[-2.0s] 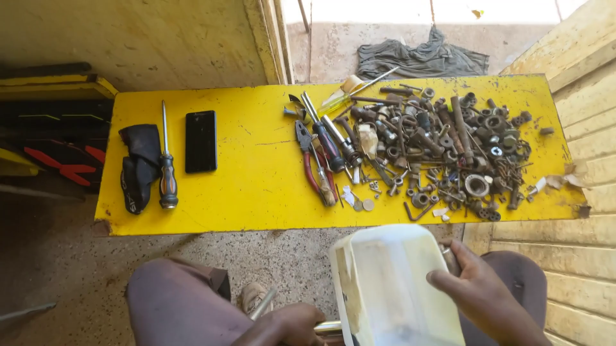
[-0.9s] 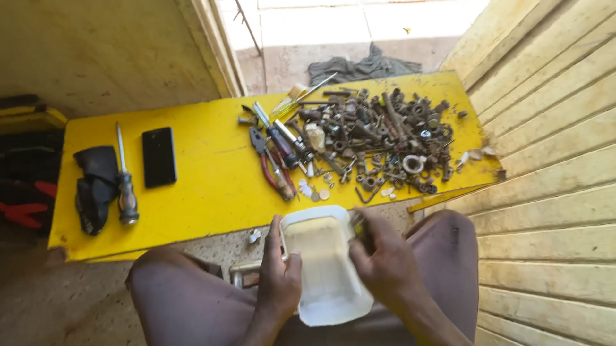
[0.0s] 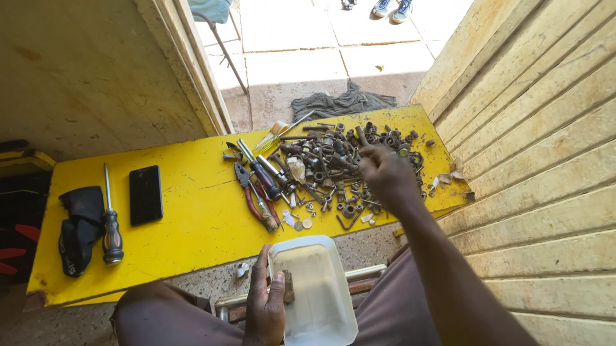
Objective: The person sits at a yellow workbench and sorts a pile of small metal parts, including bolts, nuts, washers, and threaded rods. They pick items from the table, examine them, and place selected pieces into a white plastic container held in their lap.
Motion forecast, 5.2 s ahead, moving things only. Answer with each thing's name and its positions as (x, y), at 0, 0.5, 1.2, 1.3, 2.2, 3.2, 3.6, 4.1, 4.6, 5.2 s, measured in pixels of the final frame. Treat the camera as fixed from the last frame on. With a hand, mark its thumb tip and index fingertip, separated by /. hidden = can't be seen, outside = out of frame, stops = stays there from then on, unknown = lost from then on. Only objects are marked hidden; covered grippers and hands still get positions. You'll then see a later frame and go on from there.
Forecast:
white plastic container: (312, 291) (312, 285) (317, 294) (317, 296) (322, 296) (336, 288) stops
long rusty hex bolt: (365, 141) (357, 142) (380, 155) (376, 185) (318, 286) stops
dark metal rod: hidden hidden (370, 149) (363, 175) (320, 294) (320, 294) hidden hidden hidden hidden
metal sleeve with hex end: hidden hidden hidden hidden hidden (330, 237) (307, 273) (317, 276) (309, 278) (311, 279)
left hand: (278, 274)/(266, 246) (280, 271)/(269, 242) (282, 275)/(272, 248) (282, 276)/(272, 248) (282, 276)/(277, 250) (297, 278)/(285, 252) (301, 280)/(300, 258) (310, 288)/(304, 266) (294, 274)/(296, 282) (296, 268)/(300, 285)
right hand: (364, 162)/(359, 154) (358, 154)/(364, 149) (365, 153)/(370, 159) (360, 171)/(361, 182) (317, 237)/(317, 243) (331, 245)/(333, 231) (323, 281)/(321, 262) (334, 255)/(332, 300) (323, 281)/(328, 295) (329, 273)/(327, 297)

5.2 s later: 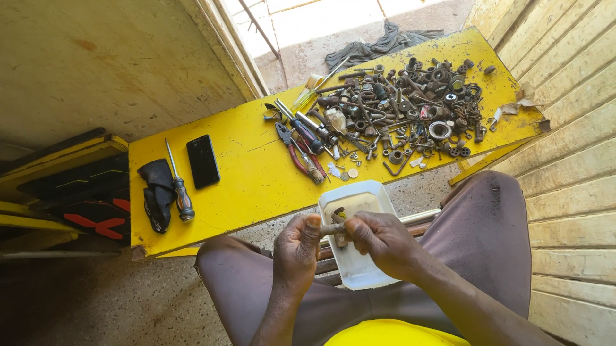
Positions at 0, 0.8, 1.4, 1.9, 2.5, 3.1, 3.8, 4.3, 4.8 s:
metal sleeve with hex end: (333, 229) (339, 230) (348, 219) (348, 230) (344, 224) (348, 222) (345, 226) (267, 160) (264, 130)
left hand: (315, 218)/(324, 235) (319, 230)/(324, 227) (321, 222)/(333, 215) (369, 235)/(348, 222) (327, 214)/(331, 212) (322, 216)/(334, 214) (349, 241)/(350, 220) (284, 162)/(274, 165) (279, 135)/(264, 133)
right hand: (349, 222)/(351, 245) (348, 216)/(358, 246) (367, 216)/(366, 240) (365, 227)/(343, 244) (349, 235)/(349, 247) (361, 209)/(366, 248) (353, 210)/(351, 232) (373, 223)/(375, 236) (409, 209)/(403, 219)

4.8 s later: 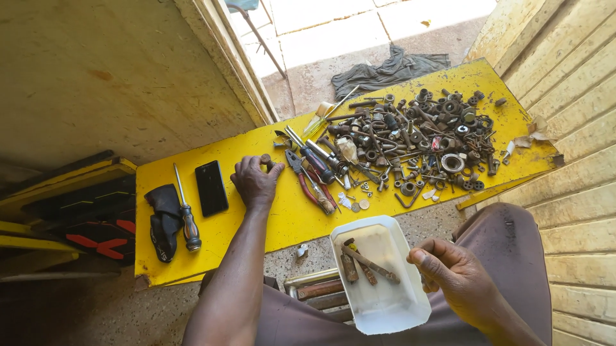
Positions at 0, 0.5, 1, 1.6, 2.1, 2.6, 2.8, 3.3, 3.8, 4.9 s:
long rusty hex bolt: (366, 269) (366, 269) (366, 269) (366, 269) (366, 269) hidden hidden hidden (367, 267) (353, 242)
dark metal rod: (371, 264) (371, 264) (371, 264) (371, 264) (371, 264) (371, 264) (371, 264) (371, 264) hidden (376, 247)
small yellow cap: (350, 244) (350, 244) (350, 244) (350, 244) (350, 244) (350, 244) (350, 244) (361, 249) (373, 255) (383, 256)
left hand: (282, 165)/(266, 163) (287, 227)/(279, 217) (330, 261)/(329, 244) (328, 259)/(325, 241) (331, 260)/(327, 240) (338, 258)/(333, 238) (341, 258)/(335, 238) (342, 261)/(337, 240) (345, 268)/(338, 247) (332, 259)/(332, 245)
right hand: (417, 255)/(411, 265) (437, 247)/(425, 260) (420, 249)/(409, 249) (419, 250)/(409, 248) (389, 261)/(385, 250) (359, 256)/(370, 271) (377, 298)/(385, 313) (368, 267)/(369, 276) (367, 266)/(365, 259) (381, 261)/(371, 235)

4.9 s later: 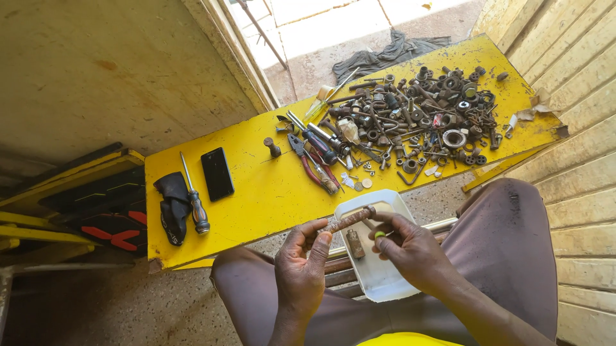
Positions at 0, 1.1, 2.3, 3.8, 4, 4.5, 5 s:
long rusty hex bolt: (348, 220) (343, 220) (420, 210) (368, 213) (365, 215) (365, 215) (362, 221)
dark metal rod: (372, 226) (369, 227) (408, 218) stops
small yellow cap: (379, 235) (378, 267) stops
metal sleeve with hex end: (272, 147) (272, 147) (268, 151) (312, 205) (311, 206) (308, 204) (307, 210)
left hand: (327, 236)/(327, 223) (319, 231)/(321, 220) (282, 147)/(272, 142) (302, 204)/(305, 198) (301, 206)/(306, 200) (296, 204)/(301, 197) (297, 207)/(301, 202)
right hand: (377, 239)/(368, 215) (377, 230)/(375, 198) (445, 219)/(441, 215) (396, 220)/(385, 217) (396, 216)/(384, 224) (390, 234)/(386, 214) (388, 237)/(389, 233)

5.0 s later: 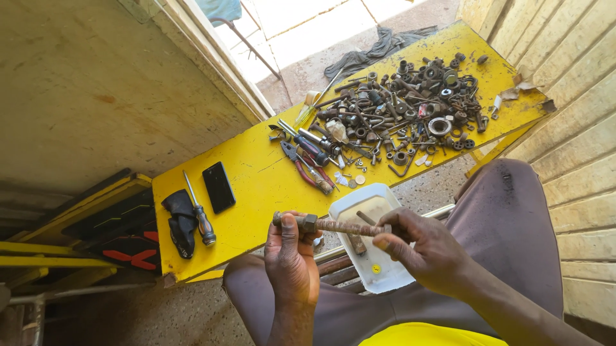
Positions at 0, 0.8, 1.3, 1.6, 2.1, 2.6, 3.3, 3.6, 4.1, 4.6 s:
long rusty hex bolt: (351, 228) (346, 235) (337, 249) (335, 251) (336, 254) (338, 249) (328, 254) (338, 237) (272, 202) (270, 197)
metal sleeve with hex end: (296, 222) (293, 228) (284, 234) (286, 233) (287, 233) (290, 230) (285, 236) (294, 196) (251, 170) (252, 164)
left hand: (287, 220)/(292, 214) (277, 217)/(298, 220) (276, 216)/(286, 229) (279, 217)/(289, 232) (286, 213)/(294, 230) (289, 209)/(294, 229) (286, 208)/(293, 226) (310, 210)/(311, 204) (258, 174)/(259, 177) (261, 170)/(253, 172)
right hand: (378, 240)/(380, 236) (369, 256)/(373, 230) (357, 269)/(367, 257) (357, 257)/(355, 280) (357, 261)/(358, 282) (357, 260)/(365, 278) (354, 262)/(350, 284) (349, 247)/(337, 258) (422, 224)/(409, 222) (446, 211)/(432, 208)

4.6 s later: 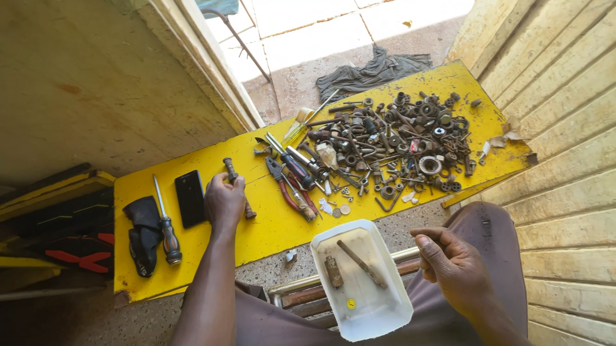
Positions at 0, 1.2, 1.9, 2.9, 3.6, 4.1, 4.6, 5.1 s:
long rusty hex bolt: (246, 207) (209, 215) (209, 215) (209, 215) (242, 244) (267, 306) (276, 321) (268, 330)
metal sleeve with hex end: (231, 170) (195, 184) (195, 184) (195, 184) (211, 209) (224, 274) (224, 296) (216, 305)
left hand: (240, 176)/(230, 177) (288, 259)/(282, 235) (291, 259)/(285, 234) (247, 218)/(235, 212) (253, 240)/(251, 233) (212, 281)/(251, 244) (215, 252)/(244, 289) (200, 260)/(233, 299)
right hand: (423, 240)/(410, 235) (358, 194)/(361, 182) (379, 194)/(371, 183) (320, 296)/(318, 293) (284, 280)/(294, 252) (297, 312)/(280, 316) (298, 311)/(308, 327) (297, 321)/(297, 331)

